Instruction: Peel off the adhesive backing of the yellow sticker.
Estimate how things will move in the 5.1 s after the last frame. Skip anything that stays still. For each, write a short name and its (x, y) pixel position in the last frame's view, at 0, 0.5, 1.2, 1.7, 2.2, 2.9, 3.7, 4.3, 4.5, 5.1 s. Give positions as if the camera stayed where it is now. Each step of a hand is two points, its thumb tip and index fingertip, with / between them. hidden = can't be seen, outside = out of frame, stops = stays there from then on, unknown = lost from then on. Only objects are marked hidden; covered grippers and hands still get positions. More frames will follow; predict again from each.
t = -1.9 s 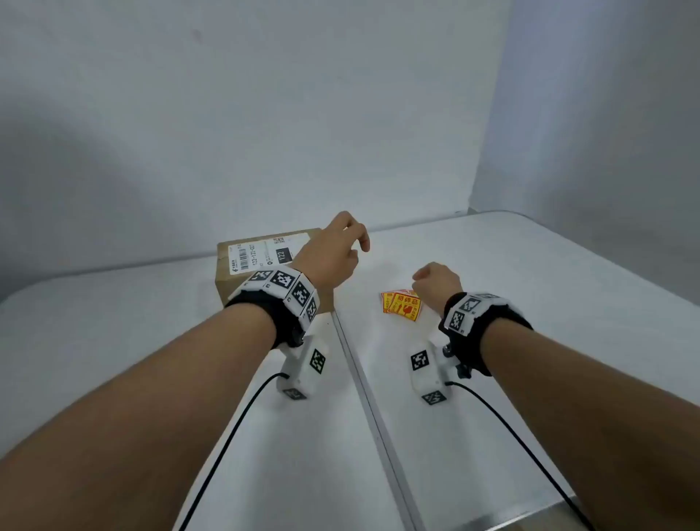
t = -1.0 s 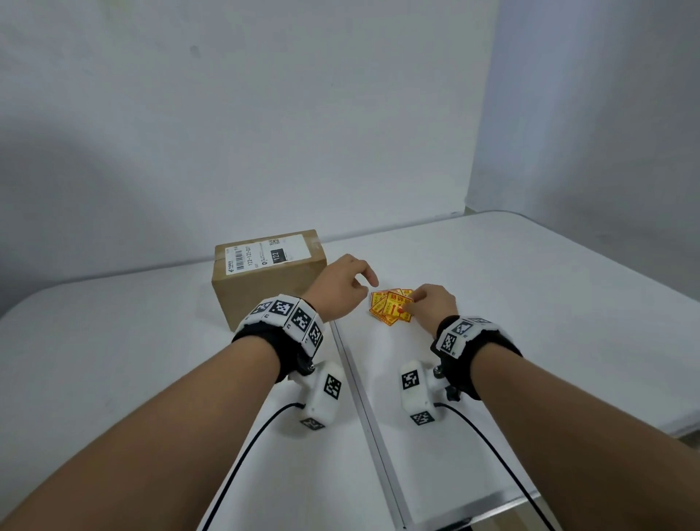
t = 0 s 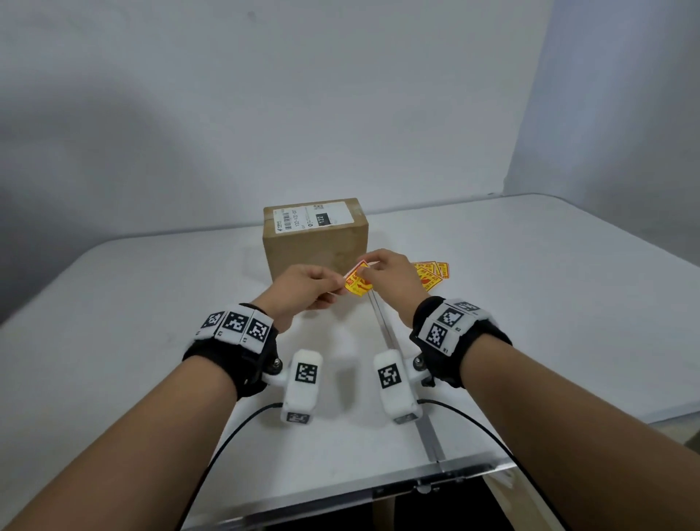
yellow and red fragile sticker: (358, 280) (359, 284) (344, 273) (348, 277) (347, 275) (349, 276) (353, 278) (349, 268) (350, 270) (353, 274)
left hand: (342, 281)/(346, 283) (347, 287)/(350, 292) (346, 273)/(352, 276) (346, 274)/(350, 279) (348, 271)/(350, 279) (349, 275)/(353, 283) (350, 275)/(354, 283) (357, 269)/(356, 278) (354, 275)/(354, 281) (361, 276)/(357, 285)
right hand: (360, 267)/(355, 262) (359, 273)/(359, 259) (352, 275)/(347, 273) (353, 275)/(349, 274) (351, 271)/(350, 277) (357, 281)/(349, 283) (356, 278)/(354, 281) (360, 276)/(357, 279) (362, 280)/(357, 281) (357, 278)/(355, 286)

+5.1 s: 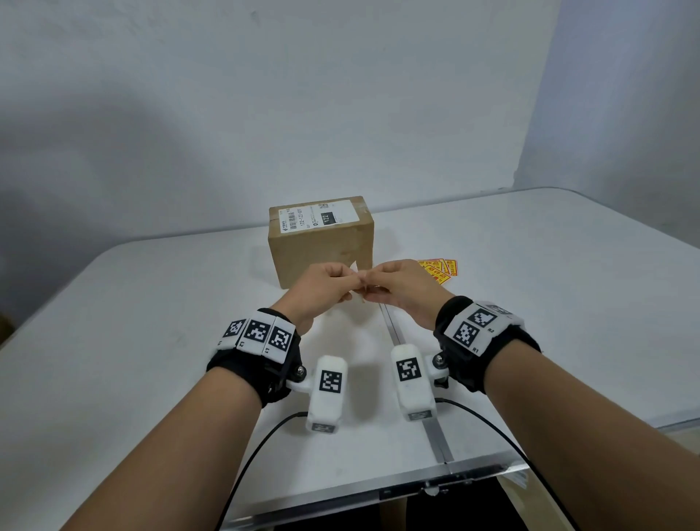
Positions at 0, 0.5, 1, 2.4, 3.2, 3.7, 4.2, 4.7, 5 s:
yellow and red fragile sticker: (358, 273) (357, 282) (360, 280) (365, 279) (372, 283) (369, 278) (369, 287) (370, 292) (368, 286)
right hand: (362, 277)/(360, 285) (364, 281)/(358, 289) (366, 277)/(360, 287) (367, 272)/(365, 277) (370, 269)/(370, 275) (367, 269)/(370, 275) (371, 279)/(365, 282) (361, 274)/(362, 279) (369, 269)/(358, 277)

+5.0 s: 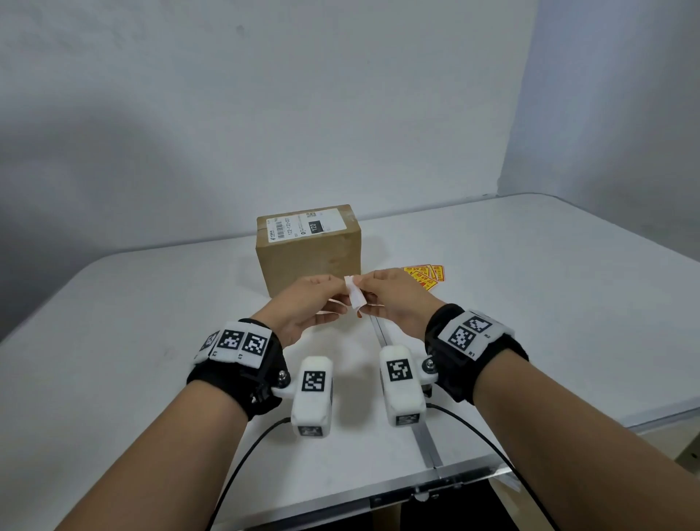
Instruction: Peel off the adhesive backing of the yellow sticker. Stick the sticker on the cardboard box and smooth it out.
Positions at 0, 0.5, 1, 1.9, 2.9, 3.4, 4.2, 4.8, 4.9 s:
yellow and red fragile sticker: (355, 293) (358, 288) (356, 280) (356, 280) (372, 293) (431, 275) (393, 265) (322, 259) (317, 259)
white sticker backing paper: hidden hidden (352, 279) (349, 277) (330, 293) hidden hidden hidden hidden
left hand: (353, 286)/(358, 292) (356, 285)/(348, 288) (352, 279)/(344, 283) (356, 288)/(347, 291) (317, 300)/(312, 294) (366, 277)/(369, 275) (392, 269)/(386, 260) (312, 261)/(310, 259) (306, 263)/(305, 259)
right hand: (356, 277)/(346, 285) (359, 272)/(352, 284) (368, 267)/(358, 274) (355, 280)/(359, 284) (382, 291)/(386, 293) (429, 273)/(432, 276) (397, 254)/(395, 249) (336, 236)/(335, 241) (327, 231)/(330, 237)

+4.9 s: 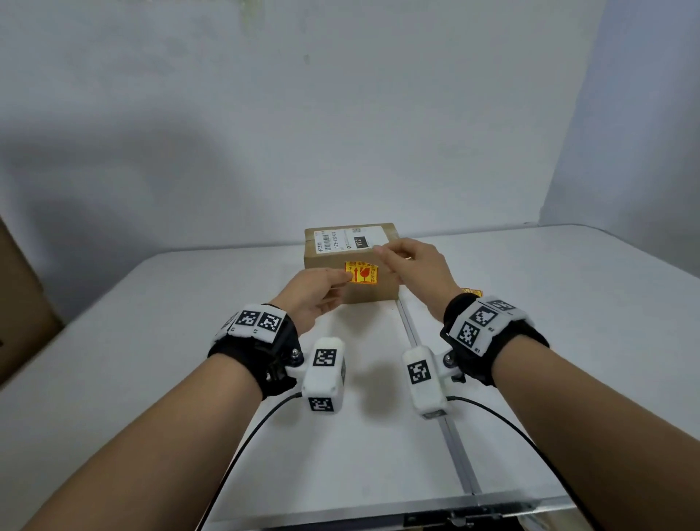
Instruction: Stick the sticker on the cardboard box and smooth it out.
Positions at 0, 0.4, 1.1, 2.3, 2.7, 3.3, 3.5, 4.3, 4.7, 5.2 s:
yellow and red fragile sticker: (362, 273) (361, 271) (356, 269) (352, 268) stops
left hand: (352, 275)/(351, 272) (350, 276)/(349, 273) (346, 266)/(341, 264) (343, 264)/(336, 263) (343, 264)/(335, 262) (342, 264)/(332, 261) (347, 265)/(333, 250) (345, 253)/(345, 245) (337, 256)/(345, 242) (339, 255)/(344, 243)
right hand: (376, 247)/(378, 253) (370, 259)/(370, 258) (368, 259)/(365, 252) (359, 262)/(361, 259) (360, 260)/(363, 256) (358, 257)/(359, 242) (357, 259)/(360, 244) (359, 257)/(359, 243) (358, 256)/(360, 243) (351, 262)/(360, 242)

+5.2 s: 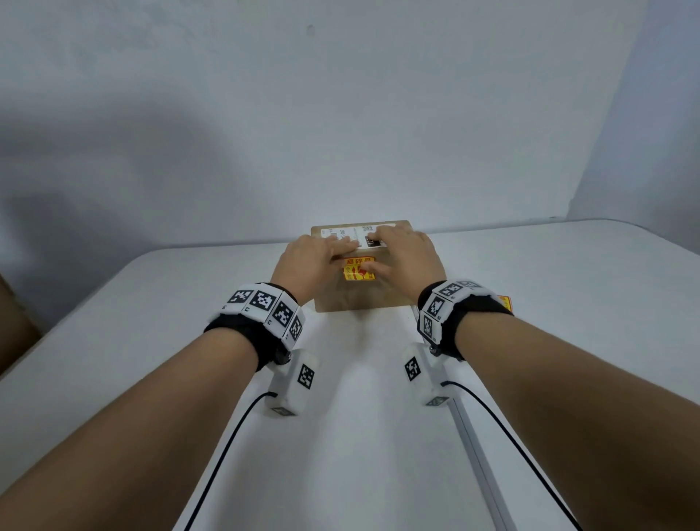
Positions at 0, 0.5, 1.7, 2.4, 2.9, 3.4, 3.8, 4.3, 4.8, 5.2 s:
brown cardboard box: (361, 266) (361, 266) (361, 266) (361, 266) (361, 266) (361, 266) (361, 266) (364, 257) (365, 239) (364, 257)
yellow and red fragile sticker: (359, 268) (359, 271) (358, 269) (358, 269) (358, 269) (358, 269) (358, 269) (360, 252) (358, 219) (354, 227)
left hand: (349, 257)/(355, 243) (349, 260)/(355, 242) (346, 280)/(359, 234) (352, 254)/(358, 243) (350, 249)/(358, 241) (353, 260)/(354, 240) (353, 276)/(353, 244) (343, 242)/(350, 233) (323, 208)/(310, 206) (359, 243)/(344, 229)
right hand: (363, 265)/(372, 242) (370, 279)/(375, 242) (387, 279)/(376, 242) (370, 274)/(374, 240) (371, 251)/(371, 243) (370, 282)/(372, 245) (387, 273)/(374, 242) (408, 237)/(420, 235) (406, 222)/(409, 214) (400, 222)/(404, 222)

